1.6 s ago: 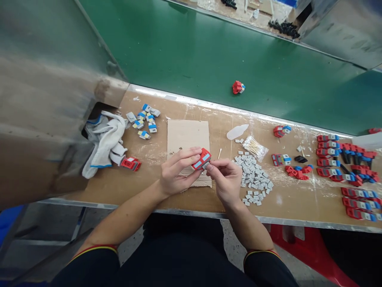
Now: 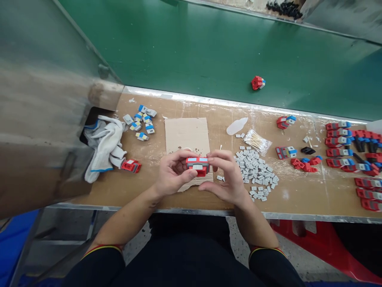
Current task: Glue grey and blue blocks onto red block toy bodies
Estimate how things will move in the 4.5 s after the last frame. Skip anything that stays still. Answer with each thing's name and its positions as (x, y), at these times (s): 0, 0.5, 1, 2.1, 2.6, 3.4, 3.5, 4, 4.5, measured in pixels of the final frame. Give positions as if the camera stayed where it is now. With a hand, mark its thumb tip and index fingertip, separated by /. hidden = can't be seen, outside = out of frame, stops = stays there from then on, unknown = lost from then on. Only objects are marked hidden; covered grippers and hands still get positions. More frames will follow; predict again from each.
red toy body with blue windows: (198, 166) (202, 187) (202, 196) (201, 189) (201, 189) (204, 182) (204, 181) (204, 186) (205, 186)
small flat grey block: (198, 167) (203, 180) (202, 191) (203, 183) (202, 184) (205, 174) (205, 173) (205, 177) (206, 177)
left hand: (201, 173)/(201, 160) (203, 204)/(198, 182) (203, 218)/(197, 196) (204, 206)/(199, 188) (204, 202)/(199, 189) (203, 192)/(201, 182) (203, 191)/(202, 182) (203, 197)/(201, 187) (203, 201)/(199, 186)
right hand: (197, 182)/(203, 161) (200, 204)/(205, 183) (203, 216)/(201, 196) (200, 206)/(202, 186) (199, 201)/(202, 187) (203, 189)/(204, 179) (203, 189)/(204, 179) (204, 196)/(205, 184) (204, 198)/(205, 183)

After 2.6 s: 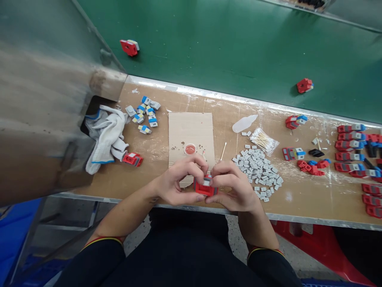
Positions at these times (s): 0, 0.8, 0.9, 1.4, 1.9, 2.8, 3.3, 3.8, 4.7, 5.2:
red toy body with blue windows: (205, 187) (208, 181) (208, 180) (209, 185) (209, 185) (206, 182) (206, 178) (206, 180) (206, 179) (205, 176)
small flat grey block: (207, 183) (209, 173) (209, 171) (210, 175) (210, 176) hidden hidden hidden hidden hidden
left hand: (208, 201)/(203, 188) (207, 191)/(205, 181) (206, 189)/(206, 181) (206, 196)/(205, 185) (207, 200)/(204, 185) (201, 184)/(200, 181) (200, 174)/(202, 178) (203, 176)/(205, 176) (200, 177)/(198, 179) (196, 175)/(196, 177)
right hand: (202, 199)/(207, 186) (207, 188)/(209, 178) (207, 189)/(209, 178) (209, 196)/(209, 183) (208, 198)/(209, 182) (203, 188)/(207, 175) (202, 184)/(206, 171) (203, 185)/(205, 170) (203, 184)/(207, 170) (197, 184)/(210, 166)

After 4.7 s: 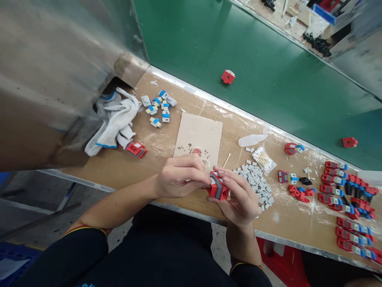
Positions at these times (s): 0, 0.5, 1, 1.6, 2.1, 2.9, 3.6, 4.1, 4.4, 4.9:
red toy body with blue windows: (218, 187) (217, 184) (222, 197) (226, 200) (228, 197) (228, 195) (230, 195) (233, 197) (195, 139) (184, 142)
left hand: (212, 184)/(210, 185) (210, 181)/(209, 183) (214, 203)/(209, 208) (218, 207)/(212, 210) (221, 204)/(222, 204) (223, 196)/(225, 199) (222, 197)/(224, 193) (223, 203)/(227, 194) (195, 154)/(191, 137) (190, 151)/(187, 141)
right hand: (209, 190)/(224, 179) (202, 189)/(229, 176) (275, 240)/(223, 173) (256, 216)/(226, 172) (253, 204)/(225, 167) (254, 191)/(228, 161) (257, 186)/(227, 158) (272, 199)/(231, 155) (237, 171)/(235, 163) (209, 172)/(206, 176)

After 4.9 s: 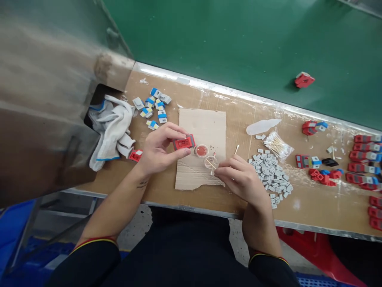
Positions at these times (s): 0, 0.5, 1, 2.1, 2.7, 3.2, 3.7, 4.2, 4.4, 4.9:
red toy body with blue windows: (184, 143) (187, 143) (192, 147) (205, 175) (202, 173) (201, 170) (198, 169) (192, 167) (191, 166) (194, 165)
wooden cotton swab: (213, 166) (210, 160) (221, 164) (223, 177) (229, 175) (260, 173) (253, 172) (219, 166) (218, 165) (215, 165)
small flat grey block: hidden (188, 138) (194, 142) hidden hidden (205, 166) (201, 164) (196, 161) stops
left hand: (193, 152)/(187, 141) (194, 153)/(191, 140) (199, 163)/(196, 143) (216, 191)/(209, 174) (213, 184)/(206, 173) (210, 181)/(204, 168) (208, 180)/(200, 166) (205, 175)/(192, 164) (205, 172)/(192, 166) (204, 173)/(199, 158)
right hand: (217, 170)/(214, 174) (210, 162)/(207, 163) (224, 163)/(229, 168) (231, 177)/(239, 182) (234, 176)/(244, 184) (271, 173)/(278, 179) (262, 172)/(269, 178) (219, 166)/(223, 172) (219, 164)/(222, 171) (211, 162)/(214, 168)

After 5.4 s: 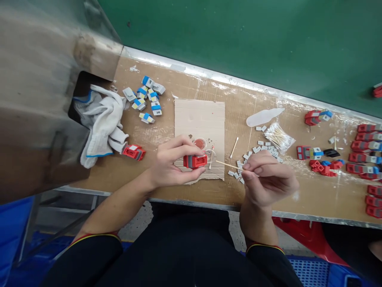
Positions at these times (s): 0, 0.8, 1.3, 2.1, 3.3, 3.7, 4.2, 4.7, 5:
red toy body with blue windows: (195, 161) (197, 164) (197, 163) (193, 146) (206, 164) (206, 163) (204, 161) stops
wooden cotton swab: (233, 167) (223, 168) (223, 169) (213, 160) (220, 167) (220, 170) (224, 169) (240, 167) (244, 165)
left hand: (206, 165)/(204, 157) (206, 166)/(208, 160) (206, 165)/(208, 161) (202, 161)/(195, 143) (214, 176)/(213, 162) (214, 175)/(213, 162) (211, 170)/(212, 160) (210, 169)/(212, 159) (210, 170)/(208, 158)
right hand: (238, 168)/(247, 176) (223, 168)/(232, 177) (223, 168)/(233, 177) (211, 158)/(213, 163) (227, 170)/(235, 176) (224, 172)/(234, 177) (231, 169)/(240, 176) (248, 168)/(256, 173) (252, 165)/(262, 172)

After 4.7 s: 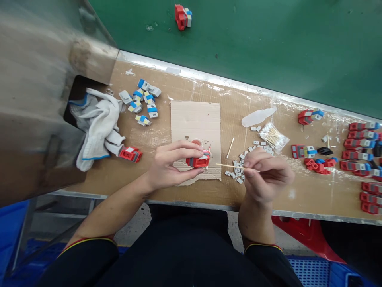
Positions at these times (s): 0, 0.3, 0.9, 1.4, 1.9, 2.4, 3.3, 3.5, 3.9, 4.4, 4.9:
red toy body with blue windows: (198, 160) (198, 159) (197, 161) (199, 161) (193, 154) (180, 138) (198, 160) stops
wooden cotton swab: (234, 166) (239, 164) (221, 168) (233, 168) (244, 163) (211, 157) (219, 168) (218, 167) (217, 167) (219, 167) (215, 168)
small flat grey block: (203, 157) (203, 156) (203, 157) (204, 157) (192, 150) (181, 133) (203, 157) stops
left hand: (205, 169)/(207, 159) (205, 170)/(204, 159) (204, 166)/(205, 160) (206, 168)/(204, 161) (199, 162)/(190, 154) (190, 147)/(180, 133) (206, 170)/(203, 160) stops
right hand: (242, 167)/(250, 171) (246, 164)/(255, 171) (224, 168)/(234, 176) (237, 170)/(247, 175) (248, 164)/(257, 169) (211, 155)/(213, 161) (225, 170)/(235, 173) (223, 169)/(232, 172) stops

